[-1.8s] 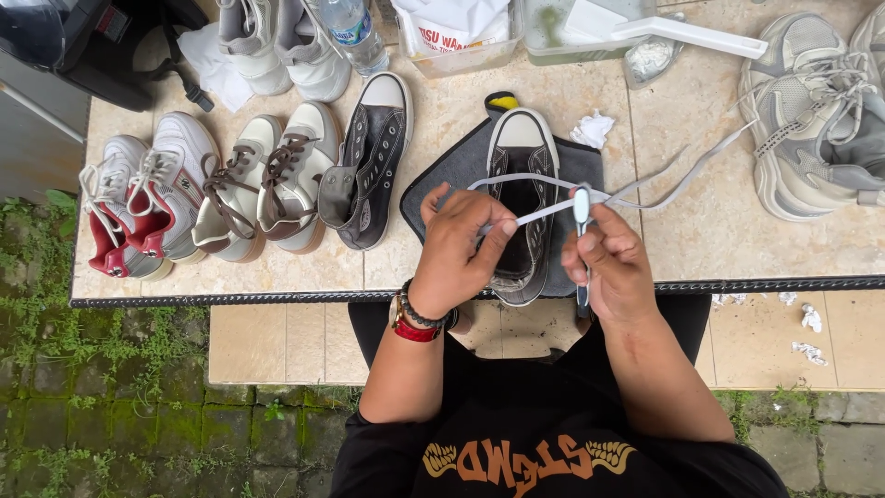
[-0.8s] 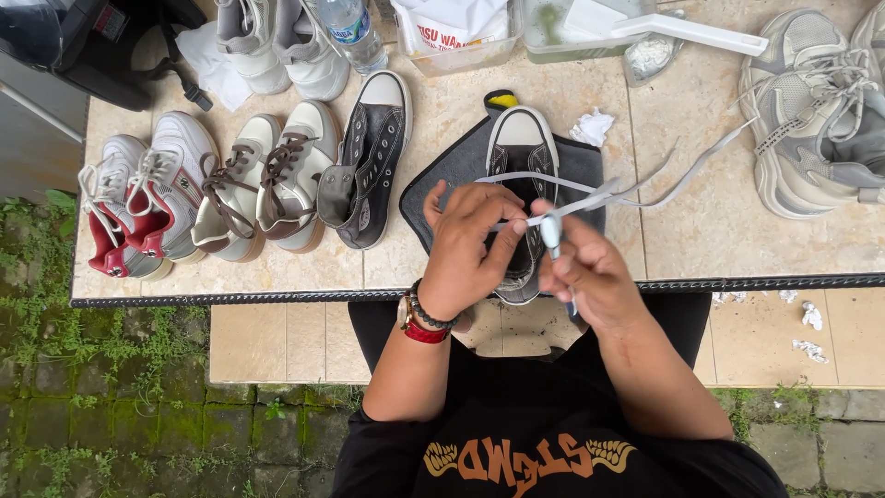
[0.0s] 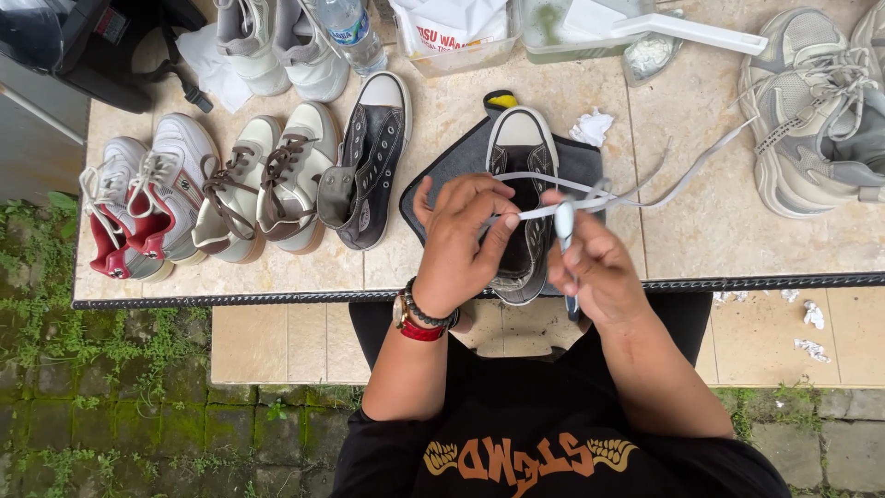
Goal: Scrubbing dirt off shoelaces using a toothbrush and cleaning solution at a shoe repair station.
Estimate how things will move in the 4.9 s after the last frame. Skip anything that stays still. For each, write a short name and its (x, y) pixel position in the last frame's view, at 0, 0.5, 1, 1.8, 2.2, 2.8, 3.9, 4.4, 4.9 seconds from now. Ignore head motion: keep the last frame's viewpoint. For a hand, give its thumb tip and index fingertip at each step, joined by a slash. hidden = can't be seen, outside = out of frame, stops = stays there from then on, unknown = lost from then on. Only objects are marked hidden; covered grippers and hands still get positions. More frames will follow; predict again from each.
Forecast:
white and blue toothbrush: (568, 259) (560, 270) (559, 262) (571, 261) (589, 243) (578, 259) (603, 239) (593, 252) (586, 249)
long white flat shoelace: (541, 212) (540, 215) (536, 218) (540, 215) (543, 204) (543, 213) (529, 196) (554, 214) (540, 203)
left hand: (519, 214)/(519, 220) (529, 218)/(526, 223) (535, 222)/(531, 227) (524, 215)/(524, 221) (508, 208)/(508, 216) (521, 215)/(521, 220) (465, 200)/(468, 201) (529, 224)/(535, 220) (510, 205)/(515, 215)
right hand: (565, 251)/(551, 198) (554, 264)/(537, 211) (552, 254)/(546, 206) (564, 252)/(554, 200) (592, 234)/(597, 191) (573, 247)/(563, 193) (607, 224)/(607, 181) (596, 241)/(584, 192) (595, 239)/(572, 181)

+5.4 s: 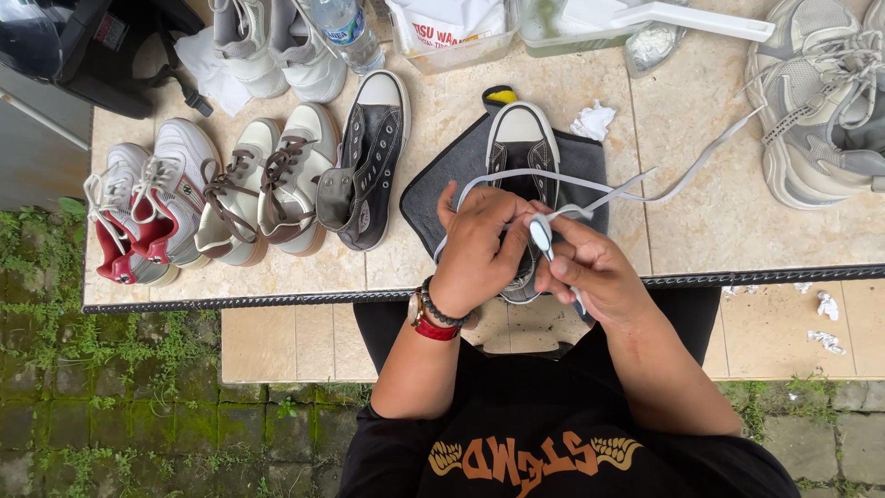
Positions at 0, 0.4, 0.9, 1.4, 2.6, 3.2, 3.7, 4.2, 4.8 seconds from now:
white and blue toothbrush: (561, 271) (564, 255) (577, 258) (582, 262) (594, 235) (575, 252) (574, 257) (616, 231) (564, 242)
long white flat shoelace: (542, 216) (543, 219) (545, 213) (549, 214) (551, 201) (544, 205) (541, 205) (540, 167) (547, 184)
left hand: (530, 214)/(532, 221) (536, 221)/(534, 228) (525, 216)/(525, 223) (530, 220)/(528, 227) (523, 208)/(519, 218) (526, 210)/(524, 215) (526, 206)/(524, 211) (487, 186)/(487, 190) (538, 192)/(536, 198)
right hand: (553, 265)/(537, 207) (556, 247)/(548, 213) (573, 247)/(557, 195) (579, 251)/(556, 196) (600, 223)/(600, 180) (569, 238)/(559, 190) (568, 244)/(551, 197) (622, 210)/(606, 170) (569, 228)/(564, 186)

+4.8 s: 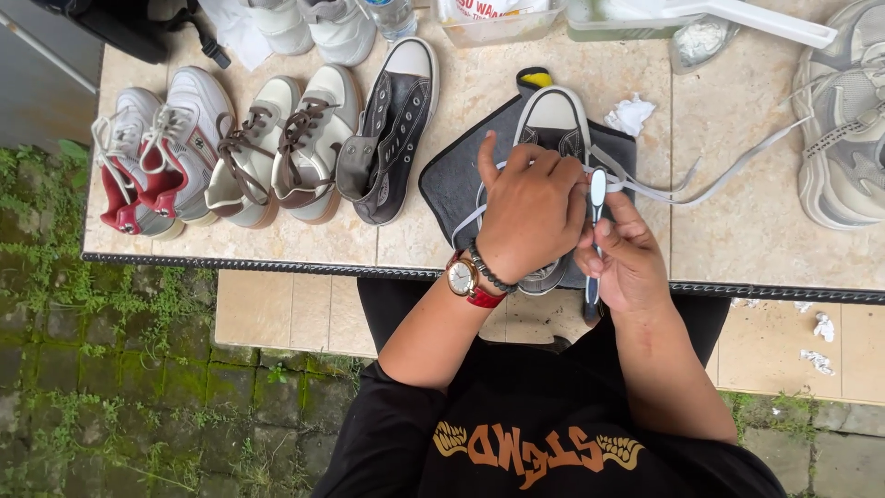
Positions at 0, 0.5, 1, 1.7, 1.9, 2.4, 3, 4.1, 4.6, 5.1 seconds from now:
white and blue toothbrush: (595, 239) (654, 226) (609, 239) (616, 236) (586, 253) (647, 233) (597, 243) (573, 214) (618, 200) (622, 188)
long white flat shoelace: (586, 177) (590, 169) (585, 194) (587, 196) (576, 204) (578, 181) (576, 196) (564, 164) (571, 165) (555, 169)
left hand: (579, 185)/(575, 191) (551, 182)/(552, 186) (539, 188)/(543, 194) (557, 202)/(555, 210) (571, 205)/(568, 212) (512, 187)/(515, 194) (576, 209)/(583, 190) (552, 167)/(544, 172) (556, 186)/(559, 178) (543, 178)/(545, 173)
right hand: (601, 225)/(601, 181) (641, 208)/(645, 173) (651, 211)/(650, 167) (625, 225)/(622, 178) (587, 247)/(580, 199) (659, 217)/(665, 171) (603, 234)/(602, 189) (589, 236)/(569, 190) (627, 216)/(597, 186) (627, 222)/(604, 191)

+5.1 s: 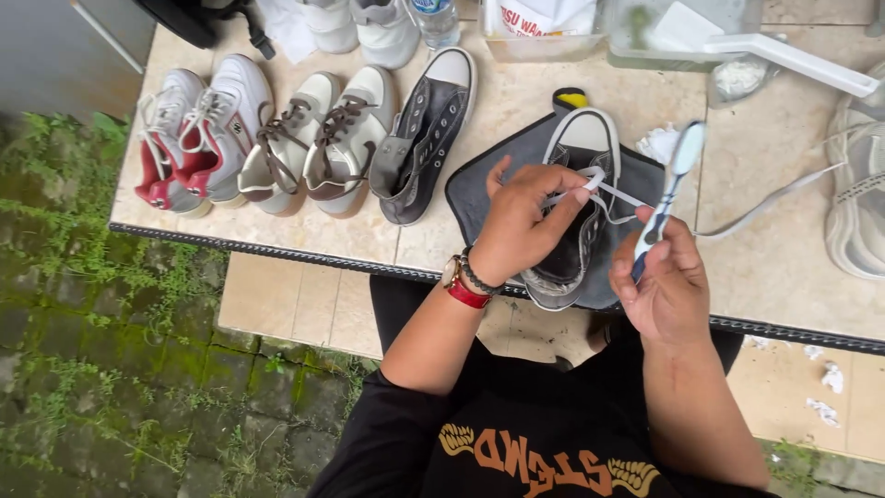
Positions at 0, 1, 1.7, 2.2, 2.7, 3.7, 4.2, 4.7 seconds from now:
white and blue toothbrush: (661, 210) (709, 316) (705, 266) (663, 137) (629, 153) (617, 237) (619, 241) (628, 239)
long white flat shoelace: (597, 184) (570, 204) (560, 195) (586, 183) (608, 187) (627, 190) (634, 198) (636, 194)
left hand: (584, 192)/(587, 186) (553, 173)/(560, 172) (535, 159)/(542, 160) (571, 160)/(574, 154) (597, 190)/(598, 185) (607, 201)/(604, 204) stops
right hand: (663, 245)/(642, 211) (720, 303)/(688, 318) (687, 253)/(685, 263) (643, 203)/(626, 174) (649, 198)/(632, 167) (623, 232)/(618, 189) (626, 237)/(627, 193) (638, 233)/(639, 181)

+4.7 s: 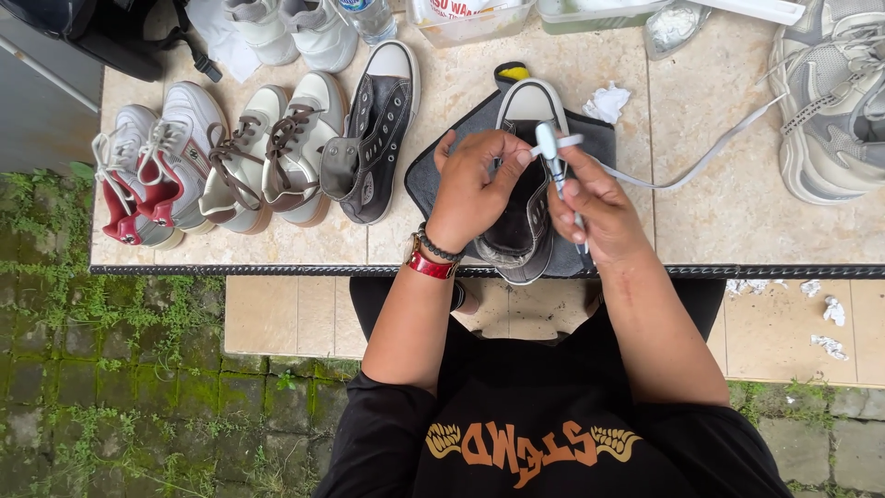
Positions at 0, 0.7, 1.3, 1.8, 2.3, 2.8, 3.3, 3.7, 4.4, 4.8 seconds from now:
white and blue toothbrush: (564, 191) (597, 183) (561, 201) (565, 201) (573, 198) (605, 182) (566, 211) (564, 213) (593, 192) (599, 194)
long white flat shoelace: (559, 144) (544, 140) (561, 148) (565, 143) (547, 151) (540, 123) (571, 157) (570, 163) (554, 150) (558, 146)
left hand: (526, 150)/(528, 156) (517, 147)/(519, 151) (530, 150)/(530, 157) (530, 151)/(532, 157) (526, 154)/(528, 160) (481, 154)/(486, 131) (543, 157)/(544, 163) (538, 160)/(539, 173) (527, 155)/(531, 170) (530, 155)/(534, 168)
right hand: (573, 183)/(564, 133) (601, 177)/(583, 121) (570, 194)/(557, 139) (574, 196)/(561, 140) (581, 190)/(574, 138) (613, 177)/(607, 121) (575, 204)/(561, 142) (576, 205)/(557, 146) (598, 188)/(584, 141) (603, 191)/(589, 138)

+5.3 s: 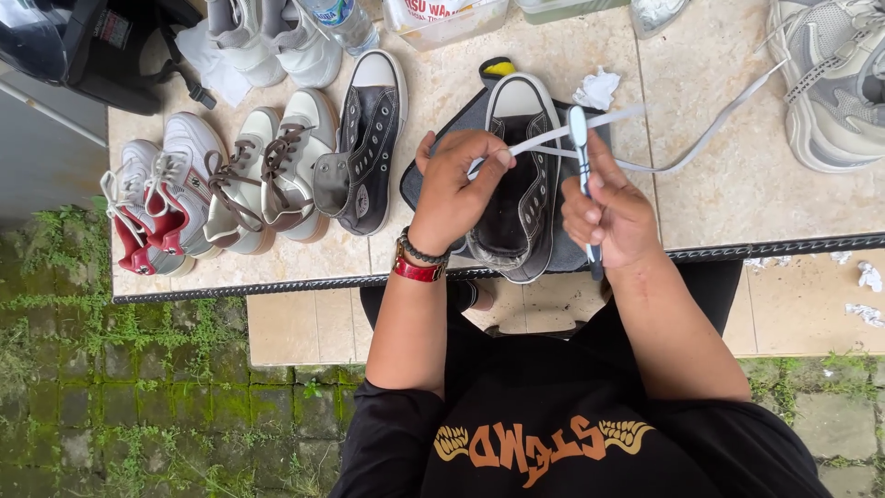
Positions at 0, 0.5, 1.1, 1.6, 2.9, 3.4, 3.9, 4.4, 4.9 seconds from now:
white and blue toothbrush: (586, 190) (564, 208) (588, 181) (577, 179) (583, 194) (607, 181) (663, 155) (596, 190) (599, 187)
long white flat shoelace: (535, 141) (561, 143) (542, 140) (528, 140) (548, 145) (556, 139) (530, 138) (567, 145) (569, 137)
left hand: (504, 153)/(509, 163) (522, 155)/(528, 166) (513, 150)/(520, 163) (491, 152)/(500, 159) (527, 150)/(534, 159) (518, 154)/(525, 161) (488, 149)/(498, 155) (550, 148)/(555, 155) (543, 142)/(546, 150)
right hand: (592, 181)/(575, 122) (578, 195)/(553, 142) (594, 176)/(585, 127) (584, 172)/(570, 126) (592, 186)/(577, 133) (617, 171)/(605, 121) (675, 136)/(670, 87) (604, 185)/(569, 142) (613, 174)/(593, 122)

